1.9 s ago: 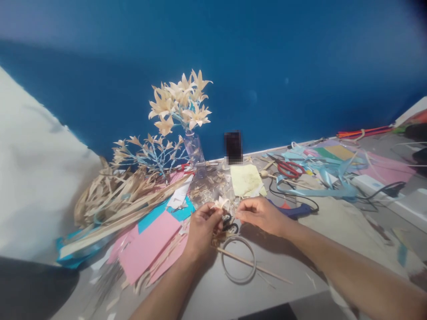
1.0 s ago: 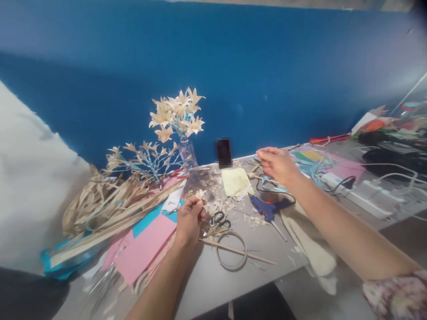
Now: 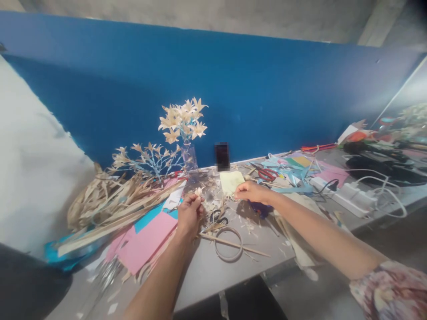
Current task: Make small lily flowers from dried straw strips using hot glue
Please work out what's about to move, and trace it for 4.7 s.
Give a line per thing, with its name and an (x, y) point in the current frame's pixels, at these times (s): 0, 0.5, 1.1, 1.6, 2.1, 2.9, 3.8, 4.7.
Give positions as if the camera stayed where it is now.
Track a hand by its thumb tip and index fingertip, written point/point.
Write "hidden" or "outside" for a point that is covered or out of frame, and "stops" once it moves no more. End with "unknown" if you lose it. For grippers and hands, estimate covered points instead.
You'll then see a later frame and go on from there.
small straw lily flower: (198, 192) (210, 193) (202, 192) (204, 193) (204, 193) (204, 194) (207, 195) (212, 199)
thin wire stem: (234, 196) (223, 201) (226, 187) (213, 207) (214, 206) (213, 206) (213, 206) hidden
left hand: (204, 196)/(199, 199) (214, 198)/(207, 201) (207, 197)/(201, 200) (207, 198)/(206, 200) (208, 197)/(206, 201) (209, 198)/(208, 200) (213, 198)/(214, 203) (218, 201)/(217, 204)
right hand: (235, 197)/(236, 200) (227, 201)/(226, 203) (225, 187)/(225, 188) (214, 207)/(214, 211) (216, 207)/(216, 211) (217, 209)/(217, 213) (217, 208)/(218, 214) (220, 200)/(219, 203)

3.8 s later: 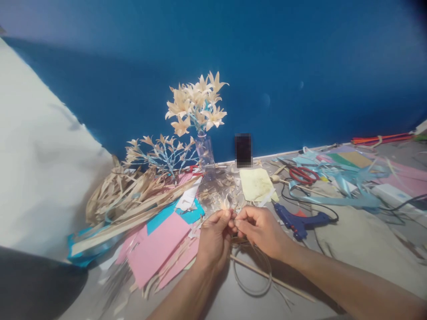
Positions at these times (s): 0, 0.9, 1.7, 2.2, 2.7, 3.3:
small straw lily flower: (225, 204) (231, 212) (235, 223) (221, 208) (213, 208) (229, 184)
left hand: (233, 210)/(234, 216) (240, 217)/(238, 220) (243, 224)/(247, 243) (232, 213)/(234, 224) (227, 216)/(226, 227) (245, 200)/(244, 202)
right hand: (238, 223)/(240, 232) (243, 214)/(241, 217) (246, 226)/(249, 239) (241, 226)/(242, 230) (244, 224)/(242, 227) (244, 212)/(247, 219)

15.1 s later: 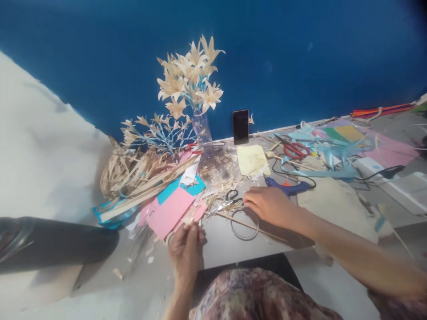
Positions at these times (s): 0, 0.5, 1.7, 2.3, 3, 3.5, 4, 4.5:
small straw lily flower: (189, 222) hidden hidden hidden (212, 167) (226, 181) (216, 173) (228, 179)
thin wire stem: hidden hidden hidden hidden (237, 175) (240, 193) (228, 193) (235, 185)
left hand: (196, 225)/(197, 228) (205, 228)/(208, 243) (209, 201)/(210, 210) (206, 201)/(207, 212) (220, 173)/(218, 178) (226, 184)/(227, 189) (222, 179)/(223, 185) (231, 186)/(229, 190)
right hand: (246, 203)/(248, 208) (219, 209)/(222, 211) (217, 156)/(216, 152) (222, 156)/(218, 156) (239, 172)/(236, 172) (236, 181)/(238, 183) (231, 190)/(233, 194) (236, 182)/(236, 178)

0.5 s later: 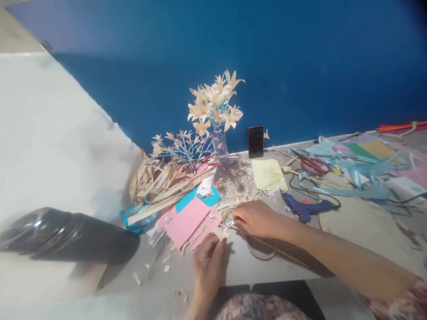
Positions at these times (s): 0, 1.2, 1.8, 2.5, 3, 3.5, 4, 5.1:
small straw lily flower: hidden hidden hidden (231, 178) (243, 193) (234, 185) (245, 191) (243, 192)
thin wire stem: hidden hidden hidden (255, 187) (258, 206) (245, 206) (253, 198) (253, 199)
left hand: (222, 239)/(225, 255) (226, 211)/(227, 221) (224, 211)/(224, 223) (239, 185)/(236, 190) (244, 196)/(244, 201) (240, 191)/(240, 196) (248, 198)/(246, 202) (251, 197)/(248, 203)
right hand: (236, 221)/(239, 223) (233, 168)/(231, 164) (238, 169)/(234, 168) (258, 185)/(254, 185) (254, 194)/(255, 196) (248, 203)/(250, 207) (254, 195)/(253, 191) (254, 194)/(256, 197)

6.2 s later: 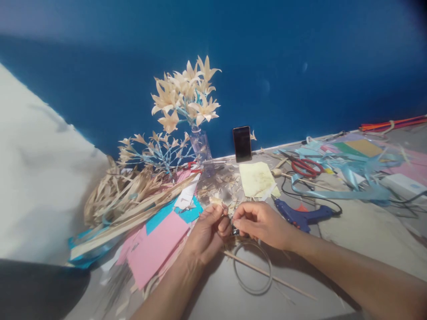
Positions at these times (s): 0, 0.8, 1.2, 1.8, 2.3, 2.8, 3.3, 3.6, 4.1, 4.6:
small straw lily flower: (216, 203) (216, 202) (217, 201) (219, 203) (217, 205) (221, 209) (223, 208) (228, 212) stops
left hand: (225, 207)/(223, 213) (225, 206)/(225, 214) (227, 206)/(226, 215) (232, 209)/(228, 217) (229, 207)/(230, 212) (232, 212)/(233, 225) (233, 212)/(233, 211) (234, 218)/(232, 219) (230, 216)/(232, 221) (228, 219)/(229, 222)
right hand: (235, 225)/(236, 228) (235, 225)/(235, 229) (235, 227)/(236, 230) (235, 223)/(237, 228) (237, 223)/(238, 230) (238, 224)/(238, 234) (236, 219)/(235, 226) (237, 217)/(237, 222) stops

